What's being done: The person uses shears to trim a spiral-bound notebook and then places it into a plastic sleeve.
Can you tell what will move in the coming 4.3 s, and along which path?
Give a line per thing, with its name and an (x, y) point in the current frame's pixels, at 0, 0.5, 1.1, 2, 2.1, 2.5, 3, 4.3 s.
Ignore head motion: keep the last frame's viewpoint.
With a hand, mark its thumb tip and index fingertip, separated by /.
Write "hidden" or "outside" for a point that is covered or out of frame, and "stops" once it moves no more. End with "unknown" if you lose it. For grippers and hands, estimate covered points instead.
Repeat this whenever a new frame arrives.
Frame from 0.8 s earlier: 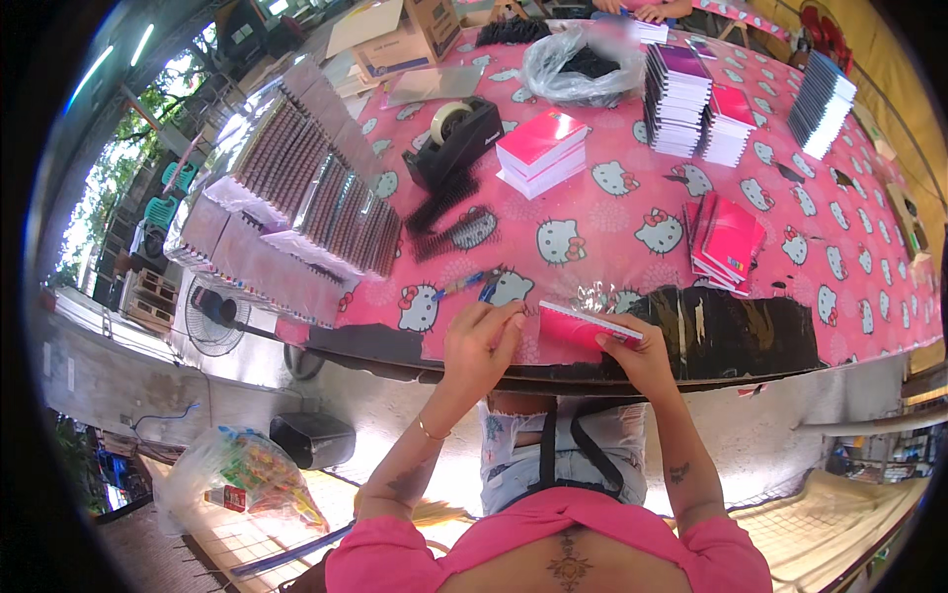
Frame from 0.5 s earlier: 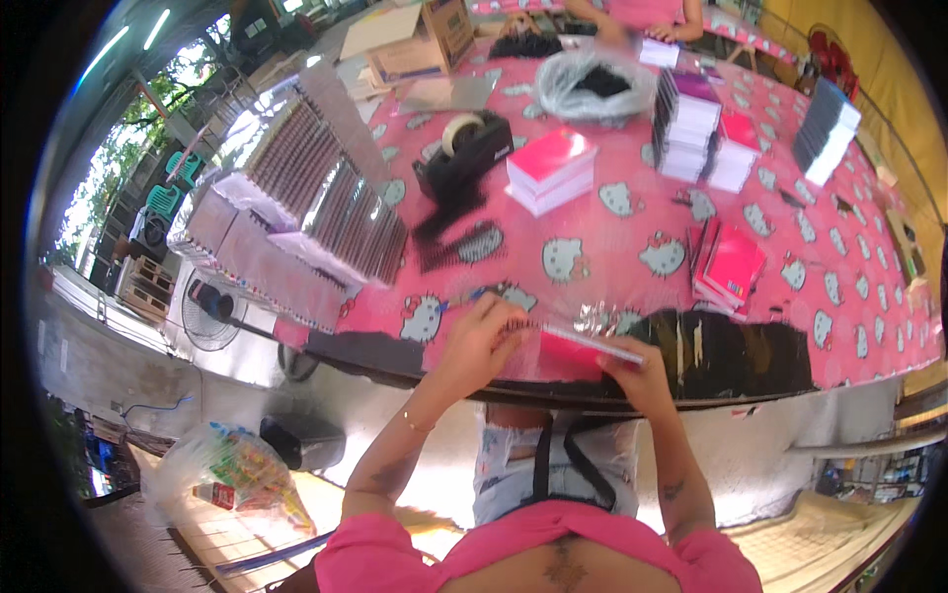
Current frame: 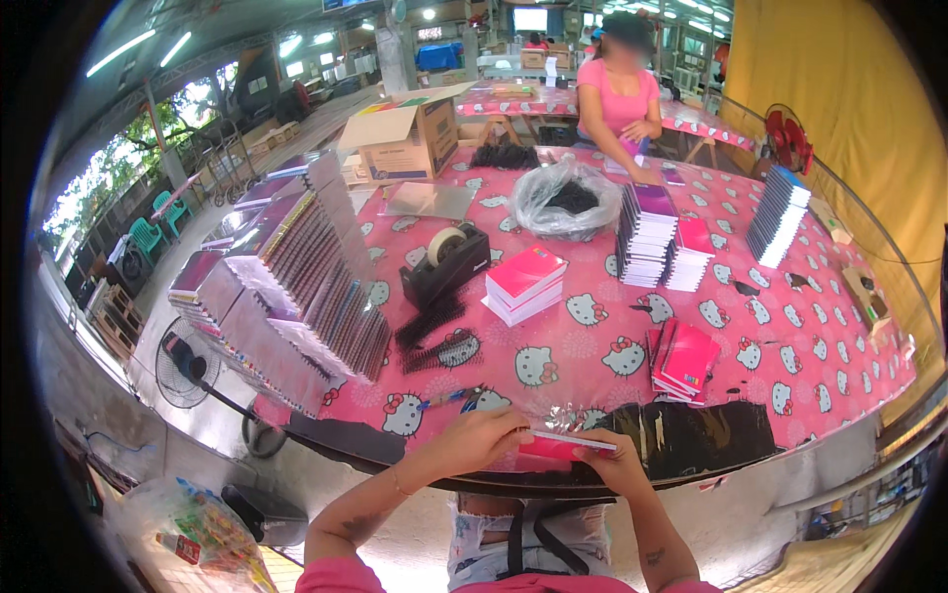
pink spiral-bound notebook: (560, 446) (560, 449) (587, 442) (557, 449) (559, 445) (538, 445) (537, 446) (562, 448)
left hand: (521, 445)/(525, 425) (536, 449)/(530, 410) (577, 486)/(569, 432) (573, 486)/(556, 431) (574, 477)/(554, 422) (576, 501)/(564, 445) (578, 475)/(565, 426) (558, 451)/(559, 422)
right hand: (576, 452)/(572, 439) (572, 455)/(575, 440) (590, 446)/(593, 431) (560, 453)/(557, 438) (563, 454)/(558, 436) (563, 457)/(556, 433) (553, 457)/(551, 437) (586, 463)/(580, 440)

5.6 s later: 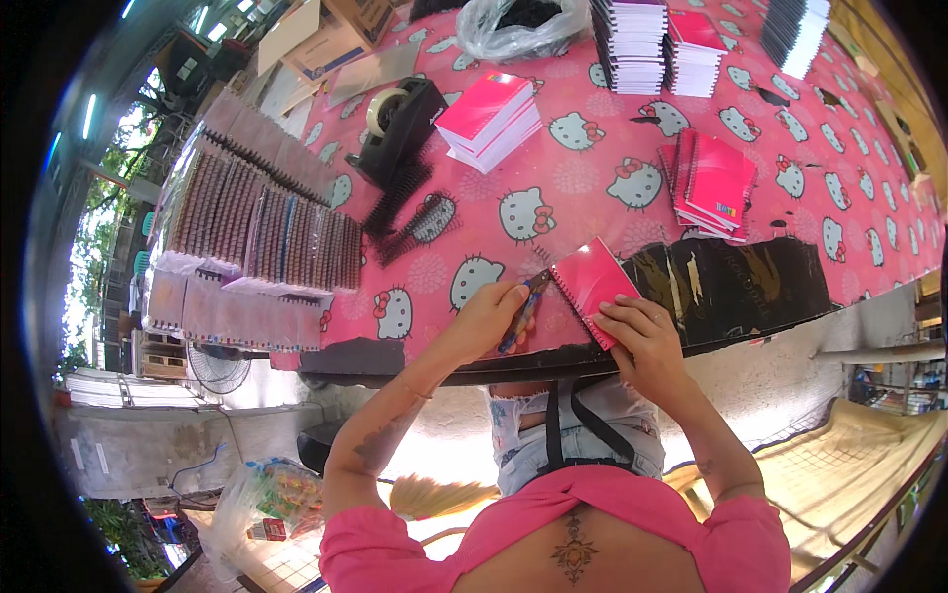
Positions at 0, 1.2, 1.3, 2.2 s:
pink spiral-bound notebook: (597, 289) (747, 162) (764, 158) (730, 266)
blue-handled shears: (526, 304) (478, 269) stops
left hand: (525, 288)/(531, 309) (489, 288)/(481, 252) stops
right hand: (616, 344)/(602, 318) (765, 208)/(766, 184) (779, 200)/(783, 180) (764, 219)/(777, 199)

